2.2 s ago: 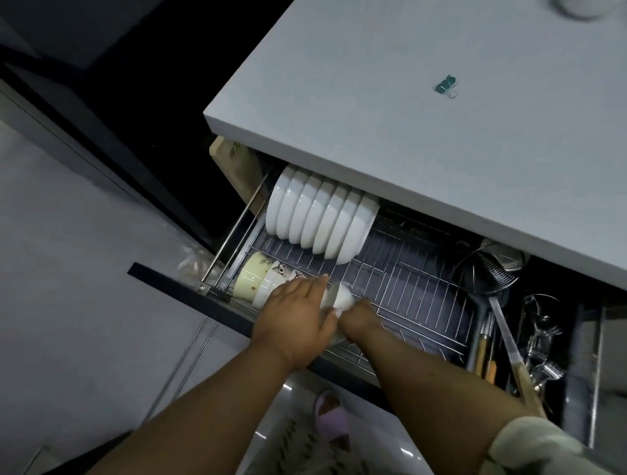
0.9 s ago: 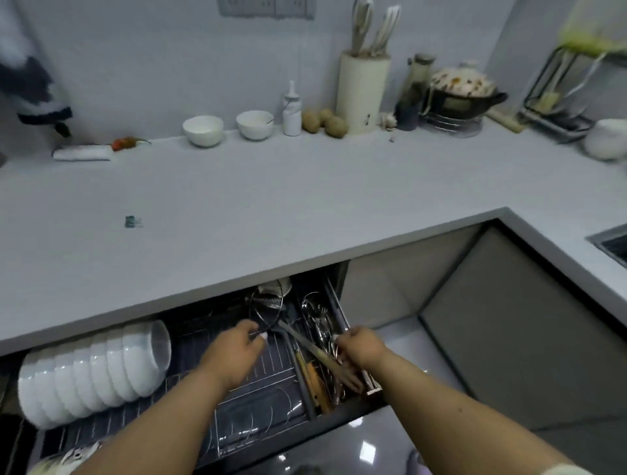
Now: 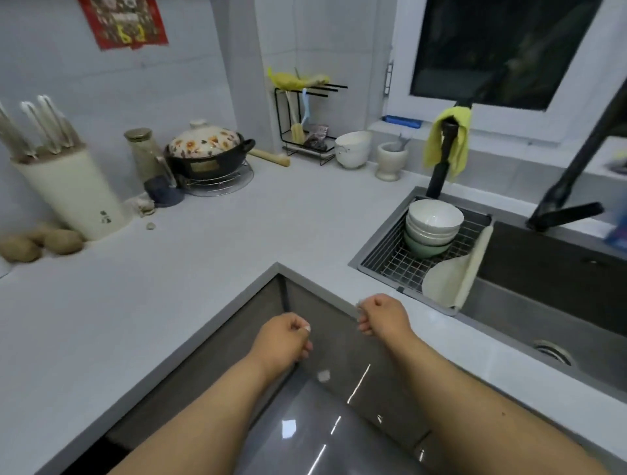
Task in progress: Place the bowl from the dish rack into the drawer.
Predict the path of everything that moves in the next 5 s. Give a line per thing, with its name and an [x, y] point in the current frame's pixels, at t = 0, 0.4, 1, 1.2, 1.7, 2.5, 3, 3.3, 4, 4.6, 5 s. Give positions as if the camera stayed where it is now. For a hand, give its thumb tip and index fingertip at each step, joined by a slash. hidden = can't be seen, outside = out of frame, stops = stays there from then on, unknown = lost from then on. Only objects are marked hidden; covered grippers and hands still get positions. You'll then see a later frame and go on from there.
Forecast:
white ceramic bowl: [435, 216] [435, 216] [434, 214] [435, 214] [411, 209] [186, 342] outside outside outside outside outside
left hand: [304, 329]/[309, 334] [377, 279]/[382, 283] [382, 268]/[389, 272] [382, 268]/[390, 270] [366, 219]/[367, 228] [144, 344]/[180, 332] outside outside outside outside outside
right hand: [361, 302]/[358, 311] [447, 237]/[441, 241] [441, 231]/[442, 236] [451, 227]/[455, 228] [437, 228]/[432, 210] [226, 331]/[216, 328] outside outside outside outside outside

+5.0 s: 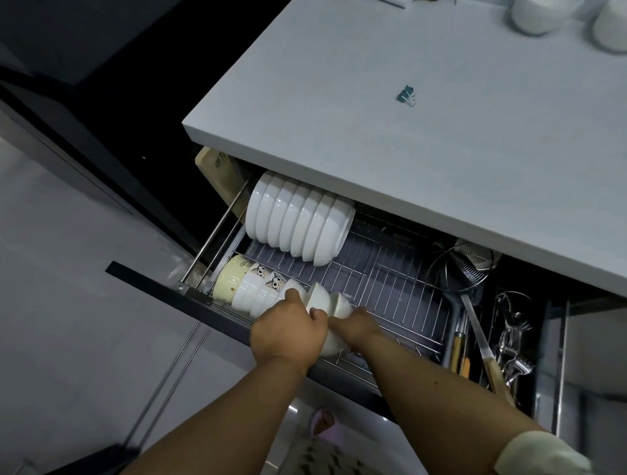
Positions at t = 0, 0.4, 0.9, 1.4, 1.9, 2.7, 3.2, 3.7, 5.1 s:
white ceramic bowl: [318, 300] [344, 315] [512, 428] stops
white ceramic bowl: [338, 319] [354, 331] stops
left hand: [311, 302]/[296, 301] [312, 303]/[299, 307] [443, 319]/[443, 329] outside outside outside outside unknown
right hand: [324, 319]/[335, 319] [360, 320]/[367, 327] [505, 329]/[514, 346] outside outside outside unknown

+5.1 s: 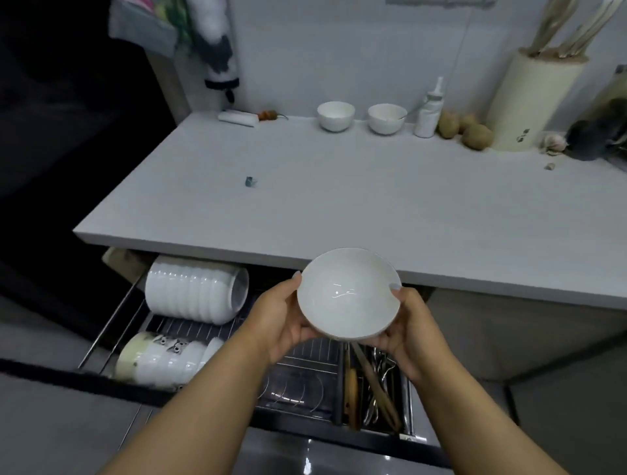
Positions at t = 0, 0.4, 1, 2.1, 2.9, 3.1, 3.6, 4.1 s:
white ceramic bowl: [349, 294] [277, 331] [267, 372] [266, 380] [279, 372] stops
left hand: [300, 274]/[323, 278] [210, 329]/[206, 319] [217, 343]/[203, 317] [220, 348]/[209, 328] [415, 351]/[408, 328] [557, 361]/[543, 336] outside outside
right hand: [387, 289]/[367, 283] [300, 321]/[298, 325] [254, 356]/[287, 351] [265, 353]/[292, 350] [474, 358]/[483, 378] [614, 388]/[611, 402] outside outside

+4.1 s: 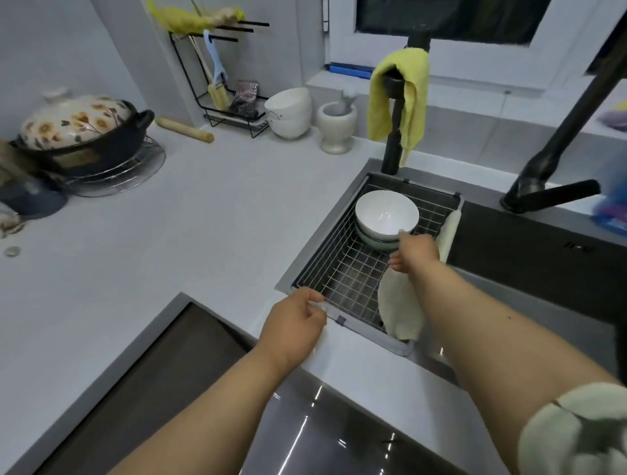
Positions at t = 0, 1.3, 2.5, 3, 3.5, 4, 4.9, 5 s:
white ceramic bowl: [386, 214] [327, 245] outside outside outside outside outside outside
left hand: [318, 308]/[325, 299] [258, 252]/[276, 260] unknown
right hand: [400, 231]/[397, 249] [370, 263]/[369, 234] outside outside outside outside outside outside

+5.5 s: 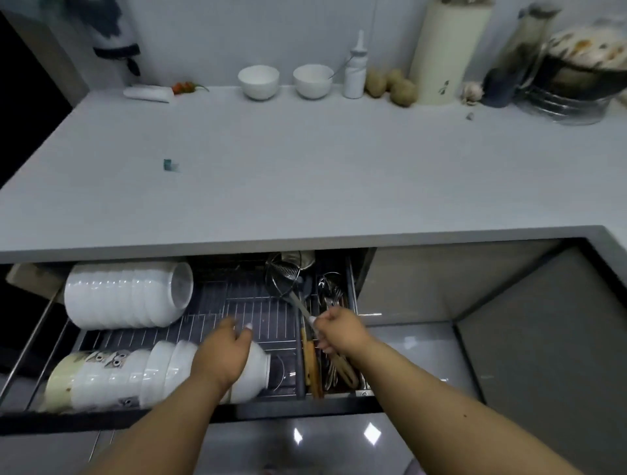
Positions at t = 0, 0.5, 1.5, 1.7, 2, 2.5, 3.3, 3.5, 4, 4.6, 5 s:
green bowl with dark rim and white inside: hidden outside outside outside outside outside outside [573, 247] [389, 273] [298, 346] [275, 360]
left hand: [248, 325]/[241, 325] [512, 284]/[517, 285] outside outside outside outside [624, 228]/[622, 239] [537, 226]/[542, 240] [326, 238]/[333, 248] [211, 359]/[198, 336] [209, 364]/[199, 332]
right hand: [311, 318]/[316, 326] [607, 307]/[608, 310] outside outside outside outside outside outside/[591, 243] [417, 261]/[410, 267] [287, 330]/[321, 319] [251, 348]/[298, 323]

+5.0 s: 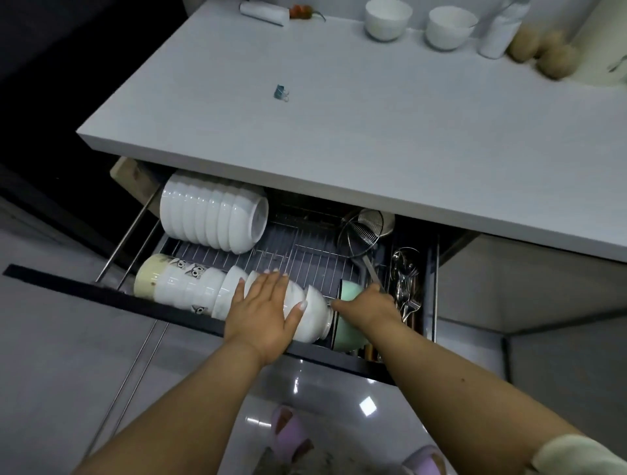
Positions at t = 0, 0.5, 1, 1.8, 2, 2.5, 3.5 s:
green bowl with dark rim and white inside: [351, 316] [336, 320] [327, 318] [341, 275] [341, 275] [341, 275] hidden
pull-out drawer with wire rack: [274, 274] [274, 274] [274, 274] [286, 255] [287, 247] [304, 229] [332, 217]
left hand: [300, 301]/[285, 268] [300, 302]/[285, 272] [300, 301]/[285, 274] [311, 263]/[293, 230] [313, 253]/[296, 221] [340, 245]/[331, 185] [342, 203]/[348, 155]
right hand: [329, 298]/[374, 288] [323, 306]/[362, 299] [308, 305]/[347, 299] [337, 285]/[363, 272] [339, 276]/[366, 260] [340, 232]/[374, 198] [364, 221]/[370, 188]

